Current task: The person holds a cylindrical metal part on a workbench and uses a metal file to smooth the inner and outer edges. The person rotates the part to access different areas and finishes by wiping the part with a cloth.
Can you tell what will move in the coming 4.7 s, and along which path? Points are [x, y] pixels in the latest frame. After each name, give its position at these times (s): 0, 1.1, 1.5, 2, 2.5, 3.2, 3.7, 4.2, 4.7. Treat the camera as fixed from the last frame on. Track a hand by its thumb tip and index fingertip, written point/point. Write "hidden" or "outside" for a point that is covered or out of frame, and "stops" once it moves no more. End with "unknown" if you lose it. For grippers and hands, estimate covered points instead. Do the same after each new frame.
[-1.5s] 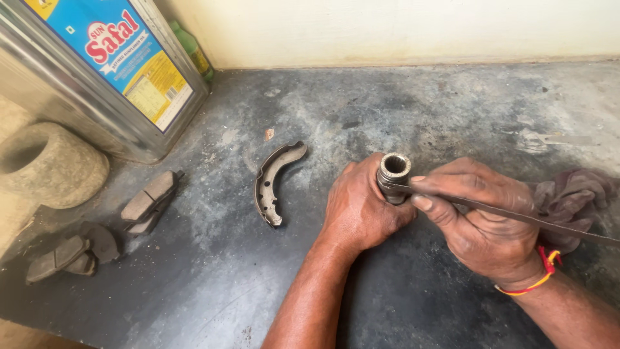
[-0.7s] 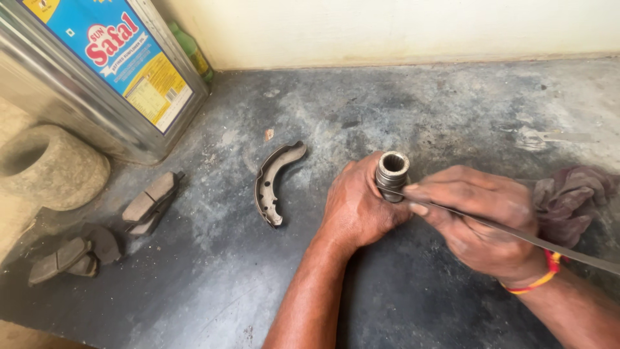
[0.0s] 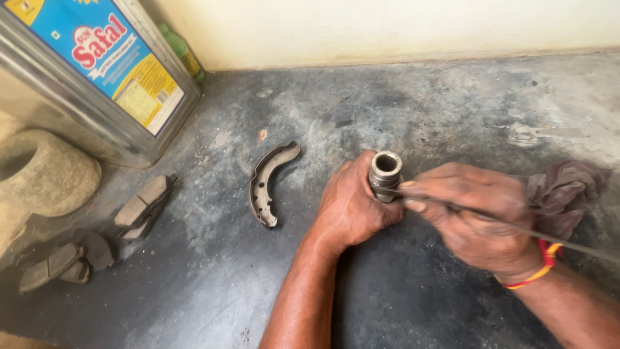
long flat metal file blade: [502, 223] [499, 226] [496, 244] [491, 261] [491, 259] [492, 257] [498, 255] [493, 253] [484, 260]
left hand: [400, 208]/[389, 173] [405, 204]/[386, 170] [417, 204]/[383, 173] [414, 198]/[383, 177] [418, 207]/[384, 176] [416, 218]/[392, 179] [413, 215]/[388, 165] [414, 208]/[393, 163] [415, 209]/[392, 168]
right hand: [411, 200]/[410, 187] [412, 202]/[412, 187] [404, 206]/[405, 192] [398, 210]/[399, 197] [397, 211]/[397, 195] [396, 213]/[397, 196] [400, 209]/[402, 195] [400, 210]/[400, 194] [396, 205]/[398, 191]

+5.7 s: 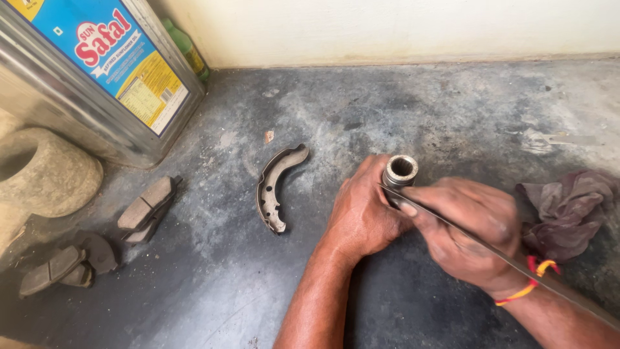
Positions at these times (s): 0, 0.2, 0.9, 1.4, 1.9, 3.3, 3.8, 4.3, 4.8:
long flat metal file blade: [504, 257] [507, 254] [517, 261] [523, 256] [512, 268] [511, 268] [513, 267] [509, 269] [483, 280]
left hand: [425, 210]/[406, 173] [426, 214]/[406, 169] [411, 213]/[408, 174] [424, 213]/[398, 173] [425, 219]/[411, 180] [416, 224]/[409, 181] [414, 225]/[410, 182] [420, 224]/[410, 182] [427, 224]/[410, 184]
right hand: [407, 201]/[409, 192] [410, 205]/[412, 194] [413, 209]/[417, 195] [424, 207]/[430, 194] [412, 219]/[415, 203] [413, 219]/[414, 202] [416, 219]/[419, 206] [414, 218]/[419, 206] [401, 217]/[403, 204]

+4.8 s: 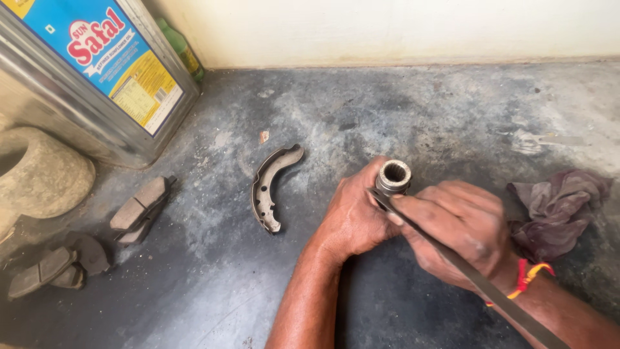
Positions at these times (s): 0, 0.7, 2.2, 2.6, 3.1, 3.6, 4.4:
long flat metal file blade: [475, 276] [474, 273] [497, 273] [499, 274] [504, 269] stops
left hand: [420, 222]/[404, 183] [421, 224]/[407, 182] [417, 227]/[409, 181] [411, 219]/[399, 181] [403, 220]/[403, 180] [397, 225]/[408, 175] [409, 224]/[405, 179]
right hand: [394, 215]/[396, 203] [392, 214]/[398, 201] [406, 220]/[412, 202] [406, 220]/[411, 203] [412, 219]/[417, 204] stops

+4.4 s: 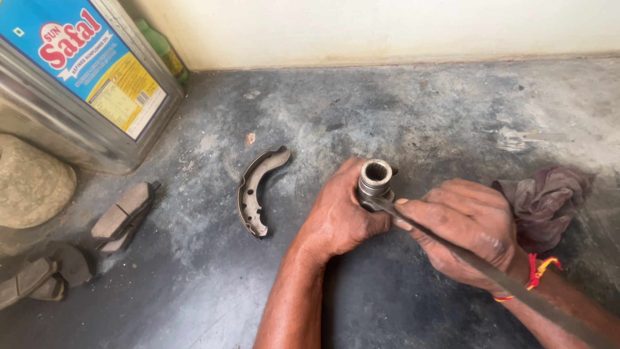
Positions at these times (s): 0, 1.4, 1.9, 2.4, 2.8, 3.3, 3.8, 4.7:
left hand: [396, 224]/[391, 179] [380, 220]/[387, 177] [382, 222]/[388, 179] [383, 221]/[389, 178] [378, 221]/[386, 182] [376, 220]/[388, 182] [394, 221]/[391, 179] [395, 213]/[386, 180]

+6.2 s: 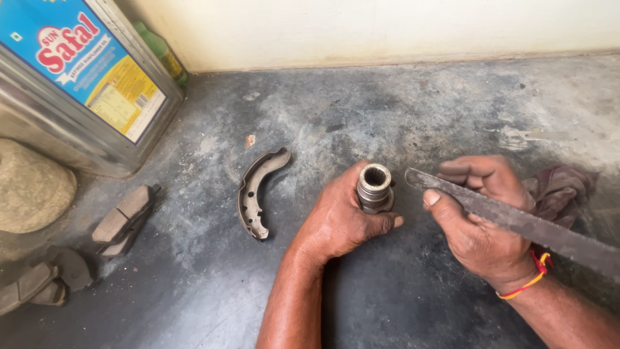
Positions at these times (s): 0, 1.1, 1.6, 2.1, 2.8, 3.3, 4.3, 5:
long flat metal file blade: [518, 222] [518, 194] [502, 184] [515, 183] [519, 182] [530, 183] [524, 216] [505, 244]
left hand: [402, 225]/[388, 183] [403, 228]/[385, 191] [409, 226]/[383, 190] [401, 229]/[384, 198] [400, 228]/[385, 195] [401, 230]/[385, 198] [403, 230]/[384, 191] [397, 231]/[395, 198]
right hand: [434, 191]/[449, 171] [422, 171]/[418, 154] [419, 172]/[415, 160] [424, 174]/[419, 160] [420, 177]/[416, 168] [421, 178]/[416, 168] [434, 198]/[443, 172] [412, 225]/[416, 210]

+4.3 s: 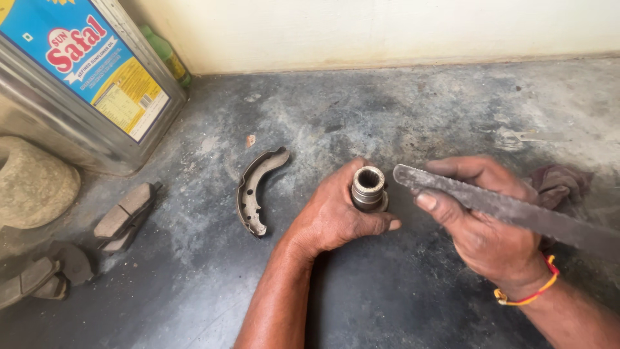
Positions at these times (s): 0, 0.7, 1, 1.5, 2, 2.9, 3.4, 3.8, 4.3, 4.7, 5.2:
long flat metal file blade: [513, 211] [494, 239] [486, 239] [485, 231] [487, 254] [497, 257] [489, 262] [478, 269] [487, 264] [486, 253] [484, 264]
left hand: [398, 228]/[379, 190] [391, 229]/[390, 196] [389, 233]/[393, 199] [388, 234]/[392, 202] [385, 238]/[392, 200] [390, 231]/[388, 180] [394, 233]/[393, 188] [395, 236]/[394, 194] [385, 235]/[395, 198] [384, 231]/[395, 199] [380, 235]/[395, 196]
right hand: [426, 196]/[435, 170] [405, 222]/[408, 207] [391, 226]/[393, 211] [397, 216]/[398, 208] [390, 228]/[391, 214] [402, 223]/[402, 208] [396, 229]/[400, 213] [387, 233]/[388, 215] [392, 225]/[392, 215] [403, 223]/[404, 208] [389, 225]/[390, 217]

